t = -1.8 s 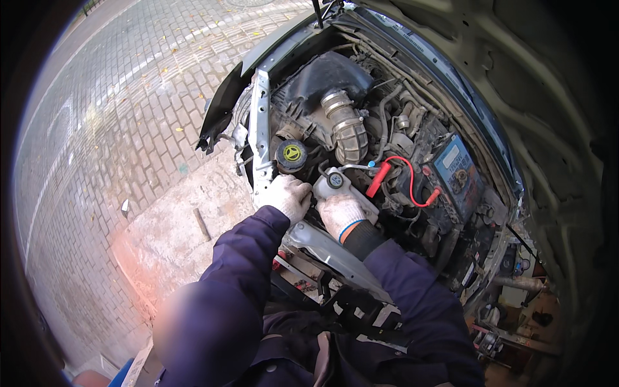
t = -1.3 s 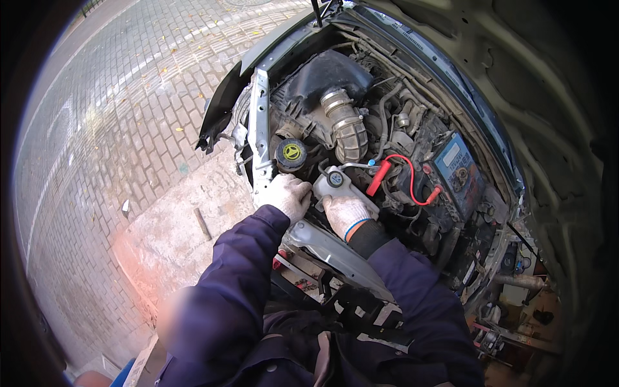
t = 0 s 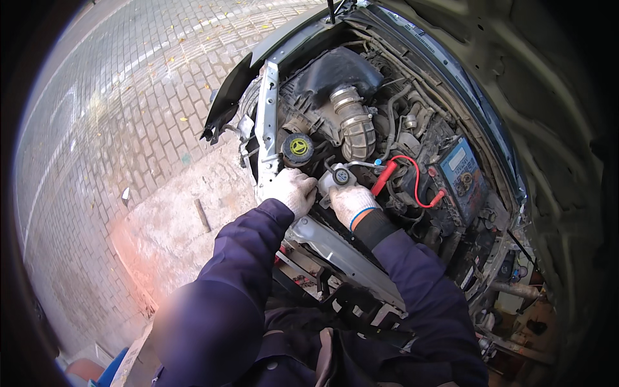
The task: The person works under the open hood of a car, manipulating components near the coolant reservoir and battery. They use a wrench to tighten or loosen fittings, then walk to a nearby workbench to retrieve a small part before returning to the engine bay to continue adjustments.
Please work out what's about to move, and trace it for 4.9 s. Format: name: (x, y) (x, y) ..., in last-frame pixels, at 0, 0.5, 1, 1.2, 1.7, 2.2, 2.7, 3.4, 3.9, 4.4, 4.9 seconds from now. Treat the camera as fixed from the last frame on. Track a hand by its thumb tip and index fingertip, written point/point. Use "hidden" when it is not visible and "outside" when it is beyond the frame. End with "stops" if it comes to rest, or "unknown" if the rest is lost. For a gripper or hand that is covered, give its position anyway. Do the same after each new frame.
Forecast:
left hand: (311, 190)/(314, 183) (313, 190)/(315, 184) (314, 193)/(315, 185) (318, 194)/(317, 178) (336, 191)/(319, 183) stops

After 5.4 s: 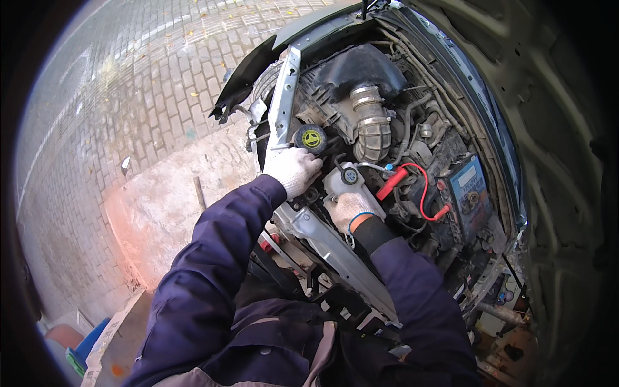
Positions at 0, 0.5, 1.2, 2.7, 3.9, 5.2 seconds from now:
right hand: (326, 204)/(338, 207) (329, 206)/(338, 208) (337, 207)/(343, 206) (335, 206)/(345, 205) (343, 201)/(345, 199) (338, 204)/(343, 198)

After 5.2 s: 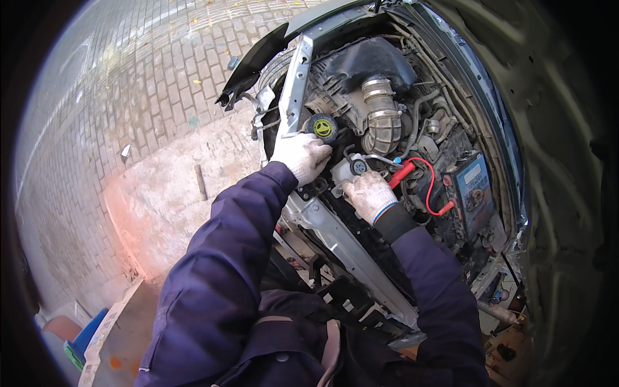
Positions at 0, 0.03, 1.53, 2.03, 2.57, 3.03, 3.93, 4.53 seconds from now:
small metal wrench: hidden hidden hidden hidden (382, 265) (324, 348) (441, 307) (452, 288)
left hand: (325, 159)/(323, 155) (325, 159)/(323, 154) (321, 157)/(324, 150) (320, 157)/(321, 150) (318, 152)/(319, 147) (311, 137)/(313, 132) (307, 153)/(299, 140) (289, 146)/(286, 139)
right hand: (345, 195)/(350, 189) (345, 195)/(350, 187) (335, 194)/(344, 190) (332, 189)/(342, 191) (379, 260)/(376, 260) (344, 343)/(342, 335) (446, 306)/(451, 301) (453, 290)/(457, 286)

